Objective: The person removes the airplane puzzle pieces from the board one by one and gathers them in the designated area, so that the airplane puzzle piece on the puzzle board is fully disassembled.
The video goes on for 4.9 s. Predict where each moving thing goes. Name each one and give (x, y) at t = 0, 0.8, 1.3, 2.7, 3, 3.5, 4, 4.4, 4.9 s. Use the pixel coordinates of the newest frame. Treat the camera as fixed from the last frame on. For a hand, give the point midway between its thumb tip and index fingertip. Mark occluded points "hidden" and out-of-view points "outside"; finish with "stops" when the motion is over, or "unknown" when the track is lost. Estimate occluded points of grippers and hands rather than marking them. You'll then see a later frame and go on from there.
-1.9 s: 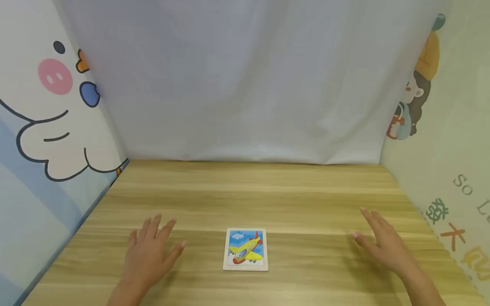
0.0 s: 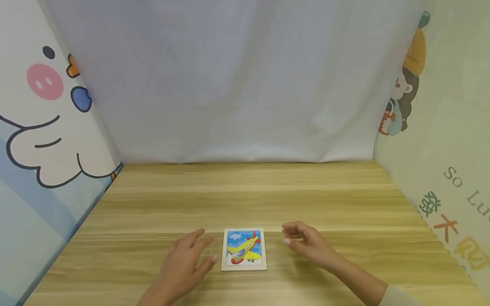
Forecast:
left hand: (214, 242) (228, 248) (232, 247) (237, 254) (238, 254) (238, 255) (238, 257) (237, 253) (241, 252)
right hand: (279, 228) (257, 227) (245, 228) (231, 232) (232, 232) (232, 232) (230, 232) (231, 228) (235, 222)

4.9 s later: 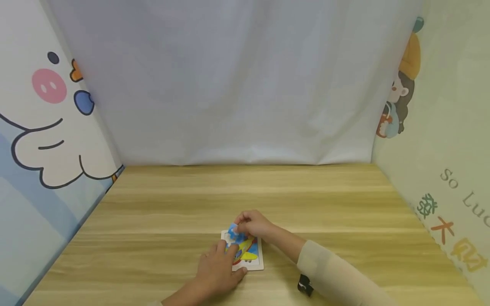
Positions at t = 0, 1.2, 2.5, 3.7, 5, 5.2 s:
blue puzzle piece with white cloud: (234, 230) (252, 221) (274, 217) stops
left hand: (239, 253) (241, 253) (240, 251) (245, 264) (245, 265) unknown
right hand: (233, 223) (250, 213) (271, 209) (242, 233) stops

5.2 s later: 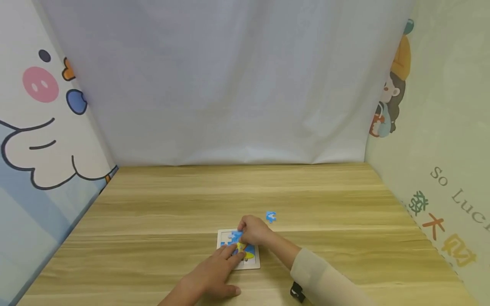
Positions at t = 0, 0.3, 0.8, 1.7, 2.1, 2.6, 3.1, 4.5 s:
blue sky puzzle piece: (237, 235) (237, 233) (238, 234) (245, 230) (256, 232) (272, 228) (286, 217) (291, 214)
right hand: (238, 232) (237, 231) (237, 231) (244, 228) (255, 226) (269, 222) (284, 211) (288, 207)

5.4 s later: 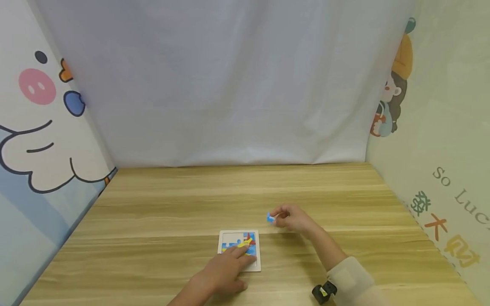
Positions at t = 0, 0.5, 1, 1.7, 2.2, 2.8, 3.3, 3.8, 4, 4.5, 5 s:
puzzle piece with red airplane tail: (250, 239) (250, 239) (250, 238) (250, 237) (251, 234) (266, 231) (282, 224) (301, 218) (307, 217) (316, 216) (319, 215)
right hand: (268, 215) (253, 226) (248, 234) (249, 231) (250, 227) (263, 224) (278, 217) (295, 211) (299, 210) (309, 209) (311, 208)

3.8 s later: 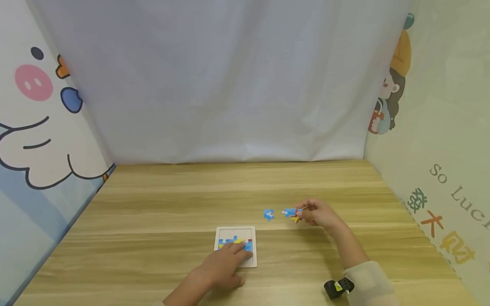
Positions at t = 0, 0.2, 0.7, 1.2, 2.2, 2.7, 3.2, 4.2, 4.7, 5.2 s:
puzzle piece with red airplane tail: (298, 215) (303, 214) (312, 213) stops
left hand: (245, 261) (245, 261) (245, 261) (245, 261) (247, 260) (243, 262) (233, 266) stops
right hand: (292, 208) (296, 207) (306, 206) (308, 205) (309, 202) (295, 205) (274, 215) (243, 224) (230, 232) (228, 237)

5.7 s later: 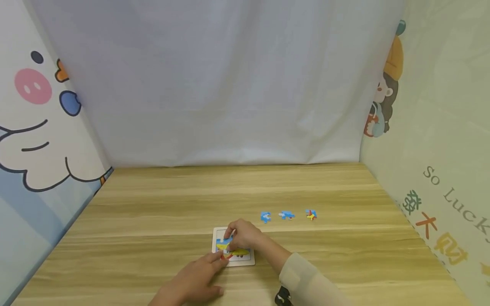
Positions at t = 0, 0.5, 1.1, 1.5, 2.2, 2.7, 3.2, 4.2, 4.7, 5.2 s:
puzzle piece with yellow wing tip: (222, 245) (222, 243) (226, 236) (228, 236) (251, 237) (265, 233) (267, 231) (266, 233) (263, 235) hidden
right hand: (225, 240) (226, 237) (228, 229) (231, 228) (253, 228) (266, 225) (268, 223) (268, 224) (259, 224) (246, 228)

